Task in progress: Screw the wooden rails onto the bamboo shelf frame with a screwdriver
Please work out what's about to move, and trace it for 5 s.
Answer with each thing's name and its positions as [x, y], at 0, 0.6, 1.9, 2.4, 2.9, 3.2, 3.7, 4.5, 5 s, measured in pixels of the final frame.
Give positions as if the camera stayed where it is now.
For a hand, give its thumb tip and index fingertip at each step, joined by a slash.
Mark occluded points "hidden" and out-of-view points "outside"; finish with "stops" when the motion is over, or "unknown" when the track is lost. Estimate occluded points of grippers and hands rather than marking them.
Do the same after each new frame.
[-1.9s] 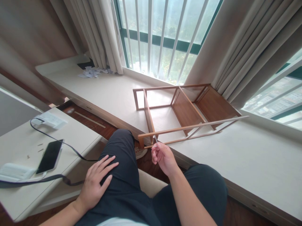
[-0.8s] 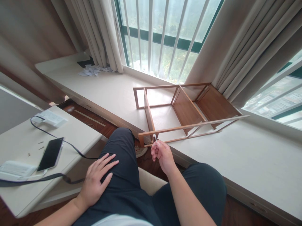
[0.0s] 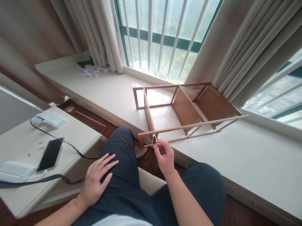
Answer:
right hand: [155, 147]/[156, 143] [156, 146]/[156, 147] [159, 141]/[157, 145] [159, 140]/[156, 147] [158, 141]/[157, 147] [157, 141]/[155, 147] [157, 141]/[157, 148] stops

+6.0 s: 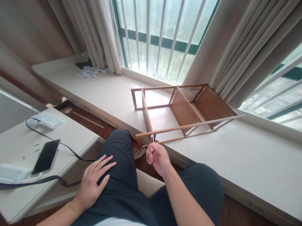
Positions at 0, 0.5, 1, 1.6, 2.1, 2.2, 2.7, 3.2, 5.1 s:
small metal screwdriver: [153, 139] [152, 139] [152, 139] [152, 139] [152, 139] [153, 139] [157, 145] [154, 148] hidden
left hand: [109, 175]/[116, 164] [109, 175]/[116, 164] [109, 175]/[116, 165] [109, 175]/[116, 165] [109, 175]/[116, 164] [109, 175]/[116, 164] [108, 175]/[115, 165] [108, 175]/[116, 165] [30, 156]/[33, 155]

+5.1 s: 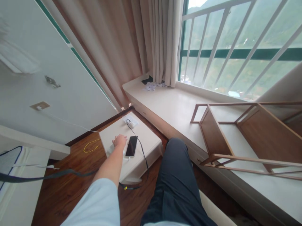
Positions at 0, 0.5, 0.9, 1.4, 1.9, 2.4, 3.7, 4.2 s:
small metal screwdriver: hidden hidden hidden [236, 203] [233, 183] [228, 175] [218, 165] [220, 165]
small screw: hidden hidden [158, 143] [235, 194] [230, 176] [229, 172] [219, 162] hidden
bamboo shelf frame: [255, 138] [255, 138] [255, 138] [255, 138] [255, 138] [255, 138] [265, 128] [265, 127]
left hand: [126, 139]/[127, 139] [126, 134]/[126, 134] [158, 144]/[158, 143] [232, 192]/[229, 194] [231, 177]/[223, 182] [226, 173]/[222, 178] [213, 161]/[215, 158] [217, 162]/[217, 160]

